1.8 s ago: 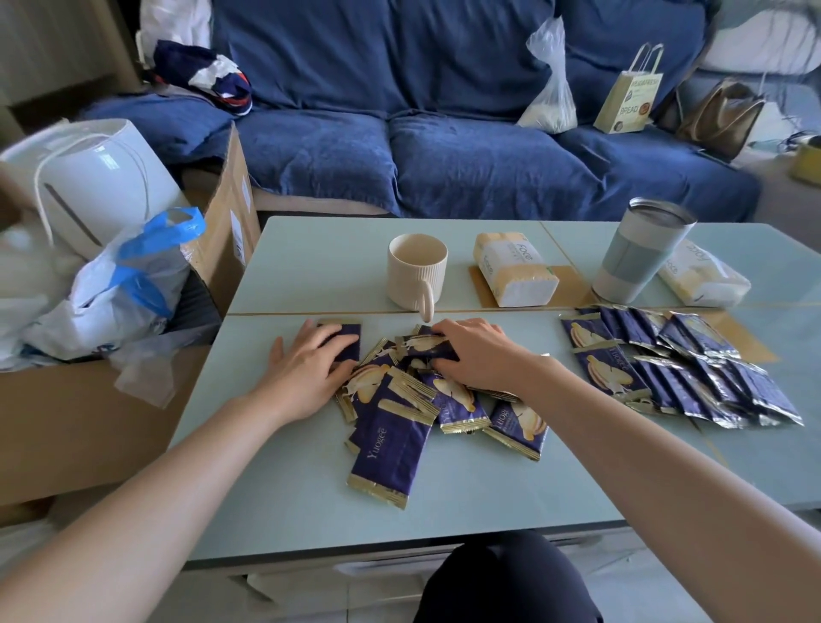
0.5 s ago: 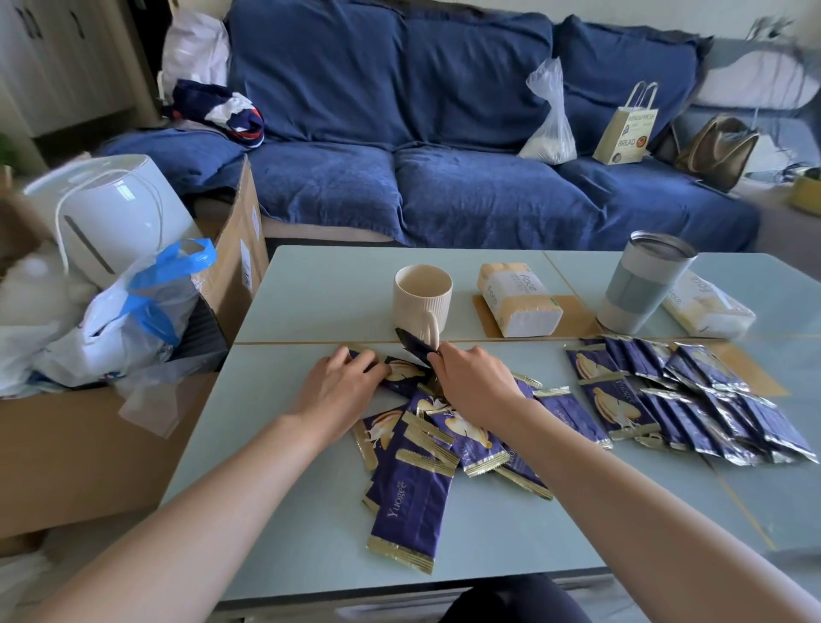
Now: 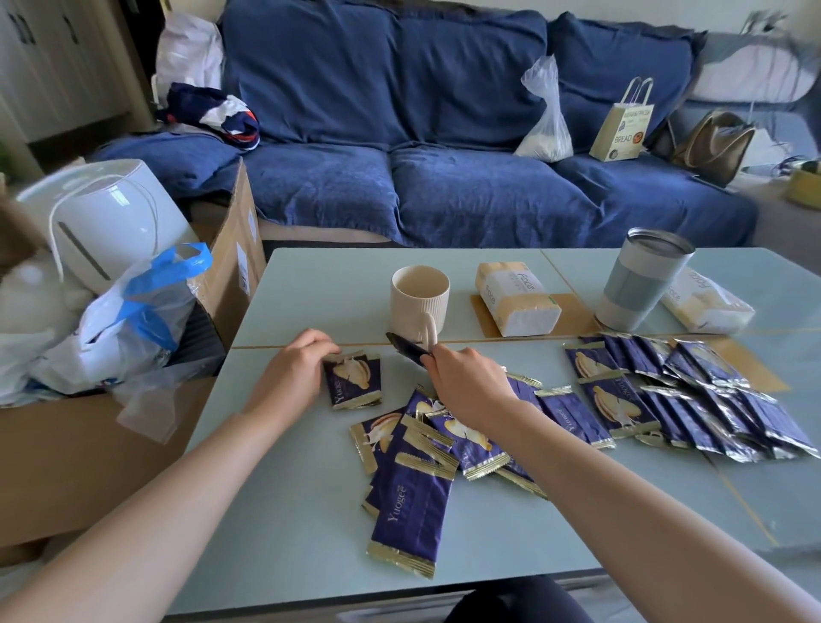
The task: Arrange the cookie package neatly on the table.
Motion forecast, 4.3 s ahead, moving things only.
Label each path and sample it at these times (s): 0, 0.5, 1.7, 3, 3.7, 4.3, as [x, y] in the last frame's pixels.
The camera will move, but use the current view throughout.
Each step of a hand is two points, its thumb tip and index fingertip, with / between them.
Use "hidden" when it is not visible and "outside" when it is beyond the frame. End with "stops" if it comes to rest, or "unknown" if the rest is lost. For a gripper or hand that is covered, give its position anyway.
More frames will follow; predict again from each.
purple packet with cookie picture: [354, 380] [375, 378] [368, 371] [376, 362] stops
purple gold-edged cookie packet: [408, 348] [400, 343] [398, 370] [393, 364] stops
purple gold-edged cookie packet: hidden [499, 395] [499, 395] [485, 362] [464, 348] [479, 372]
plain purple cookie packet: [576, 417] [576, 417] [576, 417] hidden [556, 396] hidden
left hand: [315, 359]/[333, 355] [387, 391]/[384, 362] [410, 385]/[383, 365] [408, 386]/[412, 362] [406, 384]/[412, 358] [412, 392]/[405, 370]
right hand: [425, 353]/[438, 360] [410, 355]/[423, 363] [427, 380]/[431, 367] [492, 380]/[482, 367] [489, 366]/[483, 367] [470, 385]/[484, 343]

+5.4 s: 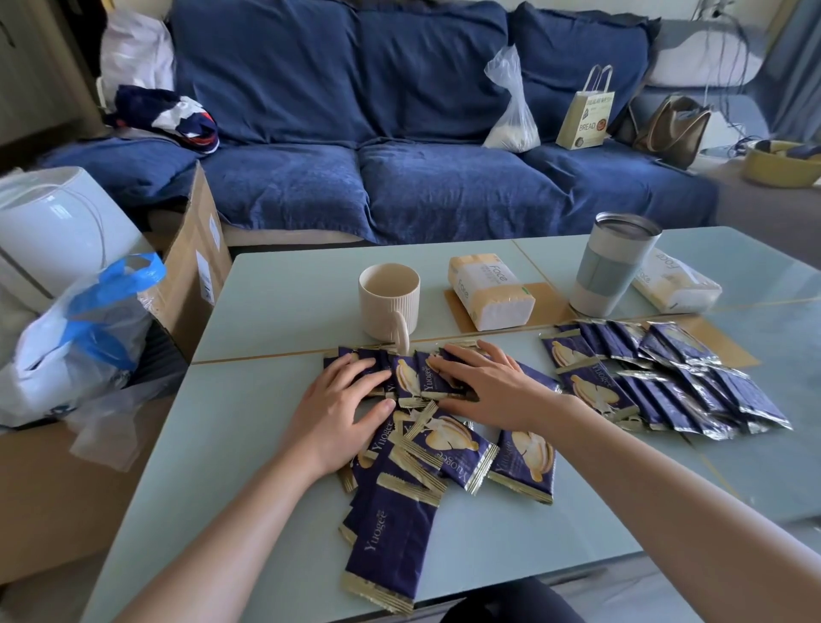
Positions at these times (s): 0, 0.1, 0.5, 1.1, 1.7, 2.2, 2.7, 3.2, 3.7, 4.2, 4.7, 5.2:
purple cookie packet, lettered side up: [391, 542] [391, 542] [391, 542] [391, 542] [391, 542] [396, 540] [392, 529] [372, 516] [350, 501] [306, 471] [342, 406] [510, 356]
plain purple cookie packet: hidden hidden hidden hidden hidden hidden hidden hidden [420, 495] [422, 464] [479, 413] [587, 398]
purple packet with cookie picture: [453, 447] [453, 447] [453, 447] [453, 447] [453, 447] [453, 447] [450, 450] [448, 446] [461, 451] [473, 456] [486, 460] [486, 460]
plain purple cookie packet: [536, 380] [537, 380] [485, 379] [486, 375] [512, 373] [482, 372] stops
left hand: [388, 398]/[388, 368] [390, 398]/[389, 364] [393, 403]/[400, 370] [396, 402]/[400, 369] [364, 386]/[365, 372] [423, 540]/[411, 451] [419, 521]/[401, 435] [394, 508]/[374, 440] [371, 495]/[345, 441] [314, 450]/[300, 411] [339, 385]/[320, 351] [497, 327]/[487, 323]
right hand: [437, 400]/[429, 353] [439, 402]/[431, 347] [471, 397]/[453, 352] [479, 389]/[460, 368] [518, 391]/[508, 355] [525, 412]/[492, 374] [440, 468]/[437, 424] [454, 472]/[457, 435] [398, 516]/[412, 428] [414, 466]/[421, 416] [485, 386]/[485, 356] [595, 375]/[596, 359]

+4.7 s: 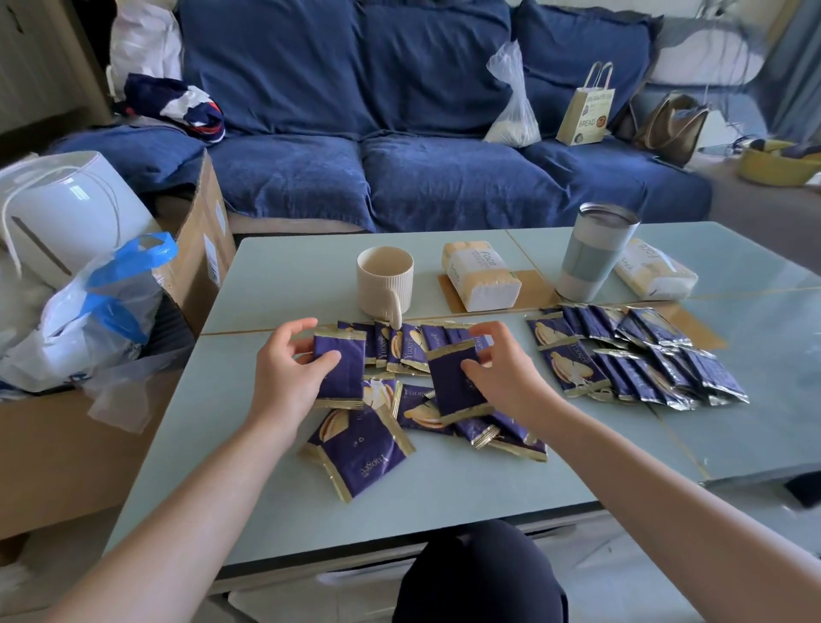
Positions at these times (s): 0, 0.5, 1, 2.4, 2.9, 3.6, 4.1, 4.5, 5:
purple cookie packet, lettered side up: [339, 369] [491, 332] [545, 329] [534, 333] stops
plain purple cookie packet: [462, 379] [562, 371] [572, 373] [581, 373] stops
purple cookie packet, lettered side up: [363, 452] [363, 452] hidden [368, 453] [356, 436] [308, 424] [319, 425] [316, 420] [331, 421]
purple packet with cookie picture: [378, 396] [378, 396] [378, 396] [378, 396] [378, 396] [339, 445] [358, 442] [362, 421] [380, 416]
purple packet with cookie picture: [422, 410] [422, 410] hidden [420, 407] [421, 380] [366, 405] [381, 406] [401, 408] [412, 418]
left hand: [336, 351]/[320, 321] [483, 305]/[474, 302] [534, 310]/[526, 303] [374, 497]/[372, 411] [350, 463]/[349, 413] [331, 464]/[320, 407] [345, 455]/[346, 429] [340, 432]/[342, 417] [364, 429]/[361, 413]
right hand: [468, 356]/[470, 330] [571, 350]/[573, 336] [594, 355]/[588, 338] [429, 427]/[419, 394] [451, 401]/[451, 401] [380, 403]/[378, 389] [405, 443]/[409, 426] [425, 458]/[432, 441] [397, 432]/[412, 431]

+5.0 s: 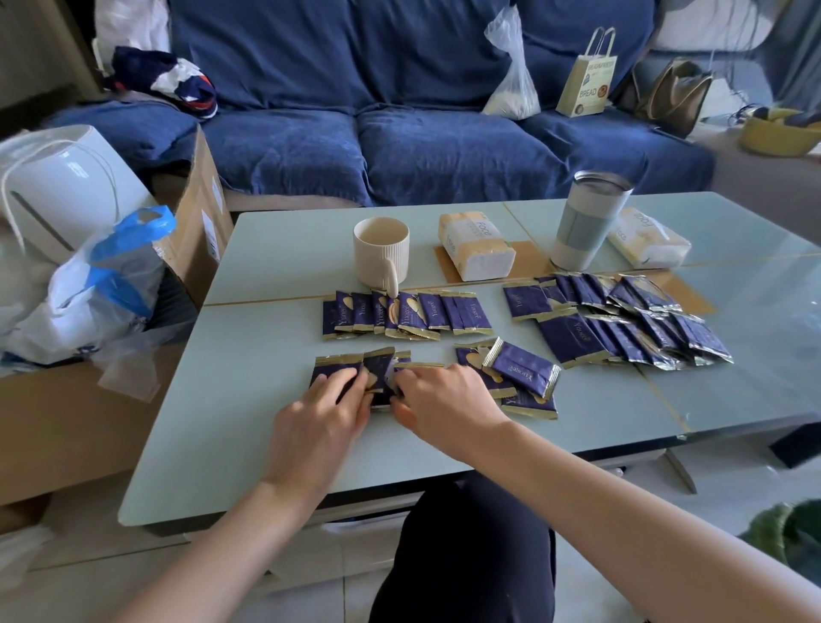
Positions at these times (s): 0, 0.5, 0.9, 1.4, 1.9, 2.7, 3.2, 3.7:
purple packet with cookie picture: [531, 402] [531, 402] [526, 399] [520, 395] [514, 391] [527, 391] [500, 377] [462, 378]
purple gold-edged cookie packet: [521, 367] [521, 367] [529, 365] [525, 363] [523, 376] [544, 344] [524, 347] [495, 361]
purple packet with cookie picture: [408, 379] [416, 375] [423, 376] [414, 363] [416, 364] [418, 365] [418, 365] hidden
purple packet with cookie picture: [484, 369] [484, 369] [475, 365] [477, 366] [458, 362] [442, 363] hidden hidden
left hand: [362, 388]/[359, 375] [378, 409]/[364, 386] [385, 406]/[373, 370] [460, 402]/[450, 368] [430, 388]/[444, 359] [531, 415]/[524, 352] [497, 401]/[495, 341] [483, 393]/[461, 355]
right hand: [394, 391]/[408, 391] [395, 398]/[411, 376] [475, 375]/[471, 346] [477, 387]/[481, 350] [492, 390]/[493, 346] [528, 348]/[533, 318] [517, 347]/[532, 339] [479, 345]/[497, 367]

